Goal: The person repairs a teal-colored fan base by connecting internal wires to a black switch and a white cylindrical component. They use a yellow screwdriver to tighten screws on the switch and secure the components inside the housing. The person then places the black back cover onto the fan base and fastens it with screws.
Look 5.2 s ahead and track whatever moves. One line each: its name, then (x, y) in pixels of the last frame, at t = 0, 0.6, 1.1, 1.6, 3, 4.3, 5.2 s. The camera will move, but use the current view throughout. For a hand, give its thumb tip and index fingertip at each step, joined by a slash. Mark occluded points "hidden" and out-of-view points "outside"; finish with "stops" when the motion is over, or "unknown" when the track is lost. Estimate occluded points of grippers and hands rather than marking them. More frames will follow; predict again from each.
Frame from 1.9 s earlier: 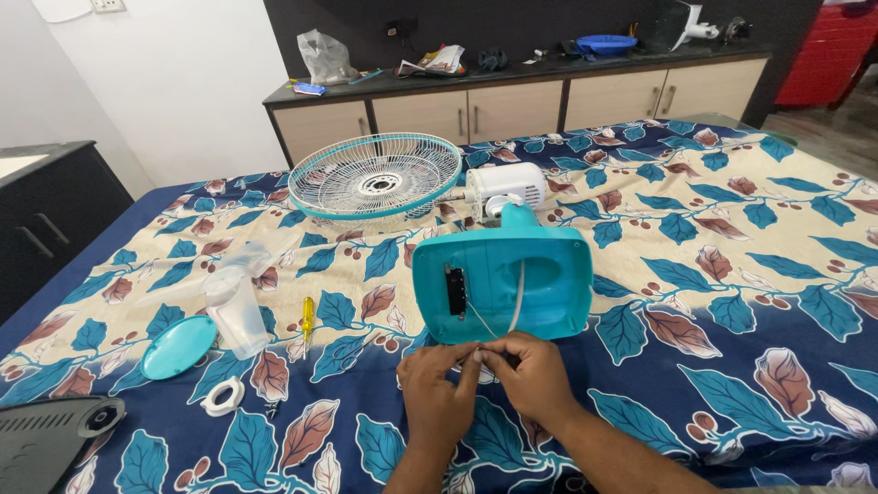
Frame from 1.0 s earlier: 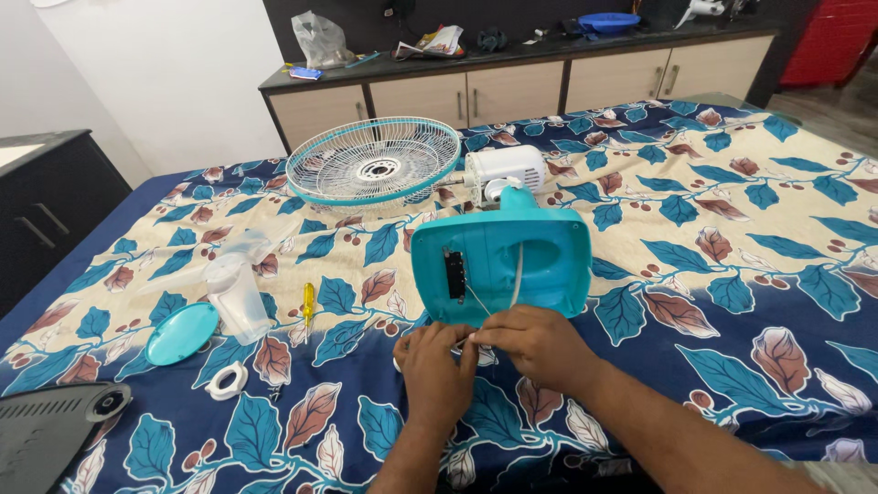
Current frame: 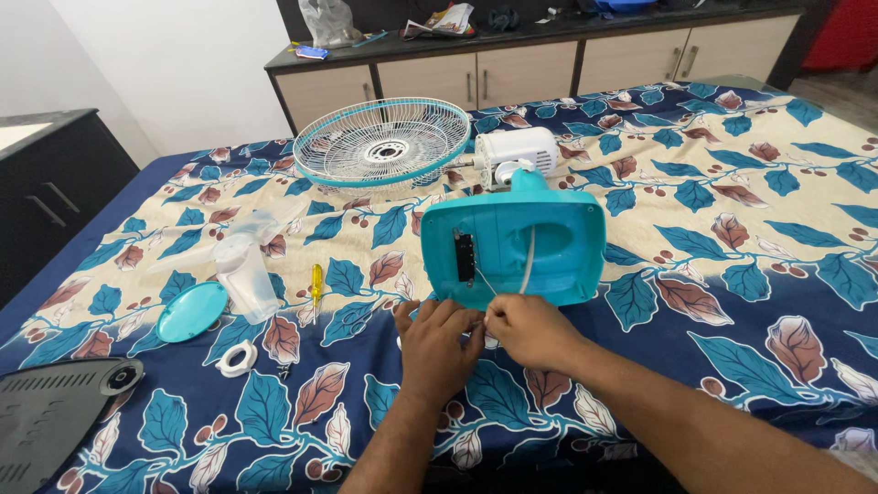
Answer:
thin fan wires: (497, 294) (497, 295) (502, 305) (501, 300) (500, 299) (514, 309) (510, 311)
left hand: (481, 323)/(479, 320) (484, 328)/(482, 324) (488, 329)/(486, 326) (486, 328)/(484, 327) (487, 329)/(485, 329) (492, 342)/(481, 309) (312, 349)/(280, 316)
right hand: (488, 319)/(492, 324) (503, 329)/(489, 323) (504, 310)/(499, 322) (490, 329)/(496, 324) (496, 332)/(501, 328) (545, 293)/(533, 309) (548, 284)/(538, 307)

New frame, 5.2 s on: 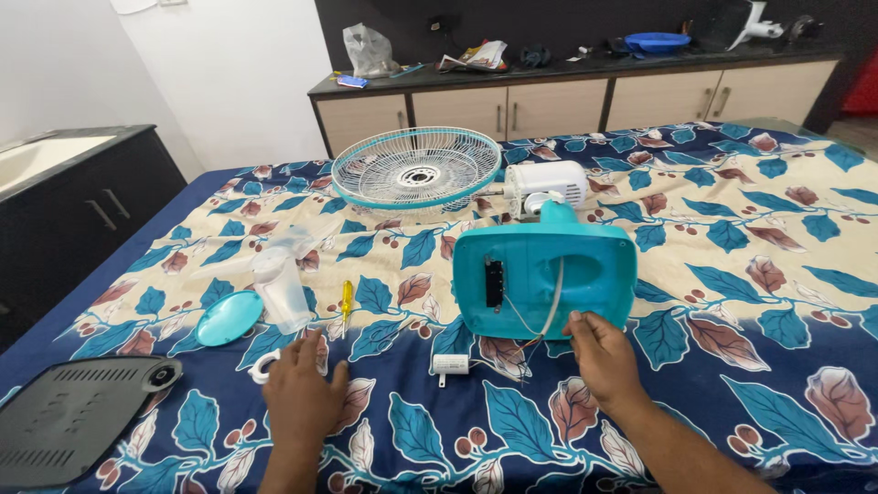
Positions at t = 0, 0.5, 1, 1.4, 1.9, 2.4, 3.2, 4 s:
white cylindrical capacitor: (450, 364) (450, 364) (450, 364) (450, 364) (450, 364) (450, 364) (450, 365) (511, 309)
left hand: (343, 363)/(316, 329) (302, 359)/(291, 340) (266, 383)/(246, 360) (298, 383)/(293, 373) (337, 444)/(340, 427) (484, 368)/(474, 366) (466, 381)/(466, 342) (520, 317)/(509, 298)
right hand: (576, 315)/(565, 337) (572, 316)/(561, 337) (567, 320)/(556, 340) (564, 319)/(556, 342) (564, 322)/(557, 344) (521, 390)/(526, 359) (586, 329)/(571, 331) (590, 321)/(575, 329)

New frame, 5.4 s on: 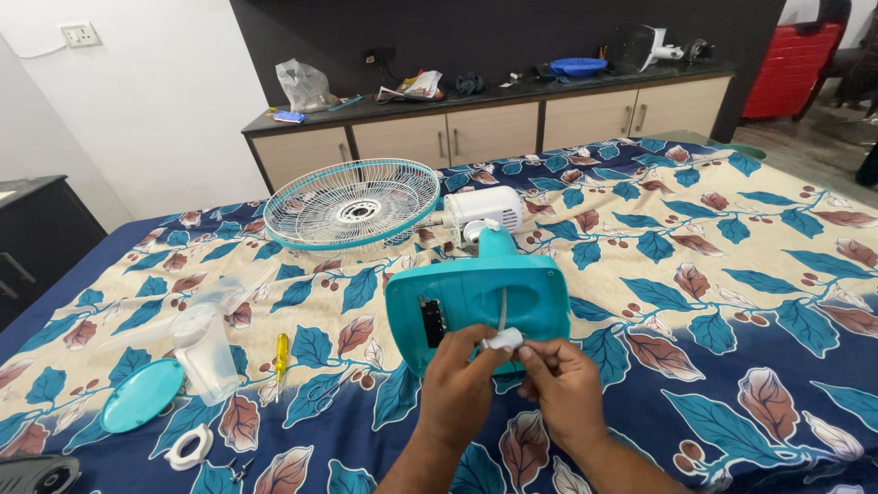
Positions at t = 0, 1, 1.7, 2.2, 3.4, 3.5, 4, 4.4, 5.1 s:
white cylindrical capacitor: (503, 340) (502, 331) (497, 316) stops
thin fan wires: (502, 313) (498, 353) (501, 348) (485, 364) stops
left hand: (490, 361)/(505, 347) (493, 343)/(489, 317) (491, 329)/(480, 313) (490, 329)/(481, 316) (487, 327)/(479, 309) (487, 327)/(479, 312) (484, 329)/(476, 309) (484, 320)/(476, 307) (471, 313)/(470, 306)
right hand: (526, 353)/(522, 350) (526, 348)/(525, 341) (526, 353)/(519, 341) (501, 318)/(500, 316) (484, 309)/(490, 302) (485, 311)/(489, 305) (498, 331)/(494, 312) (499, 331)/(491, 312) (499, 333)/(486, 310)

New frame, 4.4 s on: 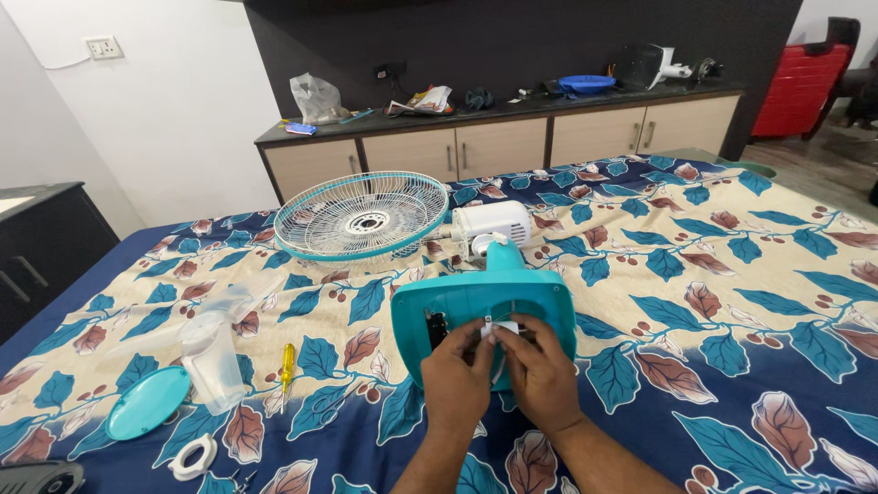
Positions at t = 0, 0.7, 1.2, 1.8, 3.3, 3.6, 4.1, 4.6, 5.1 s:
yellow screwdriver: (287, 373) (287, 373) (280, 373) (289, 373) (389, 379) (464, 365) (473, 356) (474, 354) (481, 349)
left hand: (491, 336)/(483, 323) (477, 328)/(477, 321) (294, 386)/(277, 376) (273, 396)/(263, 380) (399, 383)/(399, 371) (472, 376)/(470, 348) (480, 361)/(475, 343) (479, 357)/(478, 341) (485, 352)/(481, 361)
right hand: (506, 348)/(498, 328) (506, 350)/(493, 325) (495, 350)/(490, 324) (500, 348)/(491, 323) (499, 349)/(492, 323) (498, 347)/(492, 323) (499, 346)/(492, 323) (498, 347)/(492, 321) (502, 350)/(520, 317)

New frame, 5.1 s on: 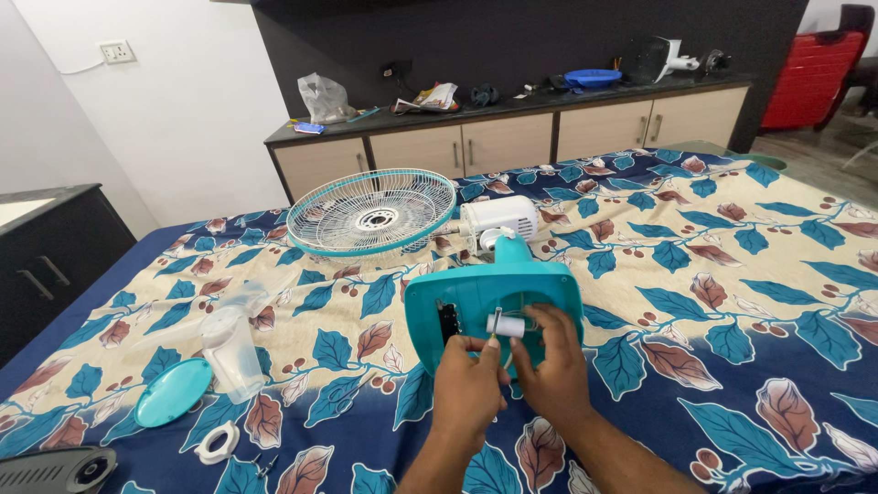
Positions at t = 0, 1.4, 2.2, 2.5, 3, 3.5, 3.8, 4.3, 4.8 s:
yellow screwdriver: (492, 339) (489, 359) (480, 360) (486, 356) (487, 360) (484, 371) (488, 364) (498, 360) (498, 367)
left hand: (496, 343)/(492, 352) (488, 373)/(466, 357) (481, 368)/(474, 370) (493, 379)/(483, 369) (494, 375)/(481, 371) (495, 379)/(483, 358) (499, 376)/(484, 374) (517, 380)/(513, 373) (519, 383)/(495, 372)
right hand: (513, 341)/(529, 308) (506, 332)/(488, 340) (497, 332)/(482, 338) (505, 335)/(484, 348) (502, 336)/(484, 340) (498, 339)/(488, 347) (503, 337)/(486, 343) (499, 337)/(495, 350) (510, 339)/(492, 345)

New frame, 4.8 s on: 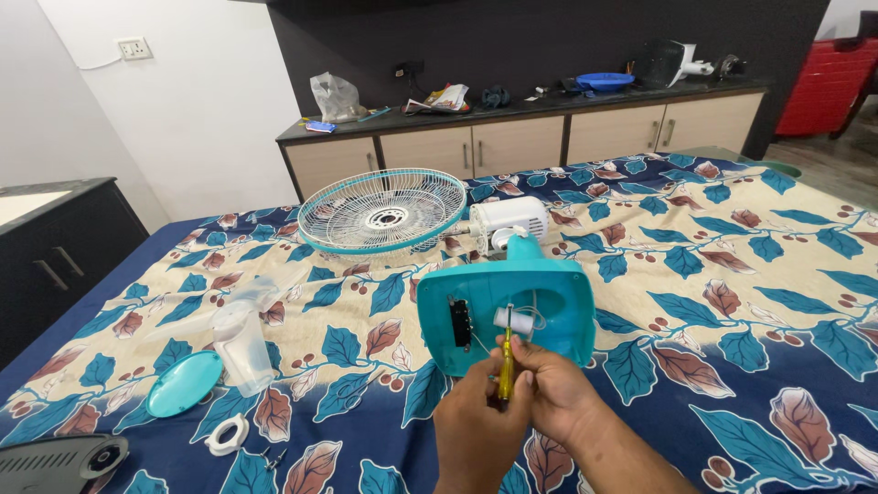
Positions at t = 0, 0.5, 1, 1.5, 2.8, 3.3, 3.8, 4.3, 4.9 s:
yellow screwdriver: (506, 364) (498, 347) (505, 350) (512, 357) (398, 352) (411, 357) (396, 352) (340, 382) (338, 399)
thin fan wires: hidden (517, 363) (517, 363) (517, 363) (517, 363) (517, 363) (517, 363) (502, 374) (486, 376)
left hand: (528, 379)/(503, 368) (494, 344)/(509, 355) (511, 358)/(500, 373) (495, 347)/(531, 361) (411, 354)/(412, 350) (428, 353)/(424, 365) (406, 357)/(417, 361) (350, 391)/(334, 398) (476, 366)/(465, 353)
right hand: (518, 336)/(500, 342) (558, 310)/(604, 268) (573, 313)/(579, 301) (572, 313)/(579, 305) (527, 343)/(595, 291) (541, 326)/(588, 293) (547, 336)/(583, 309) (519, 384)/(513, 368) (502, 380)/(502, 371)

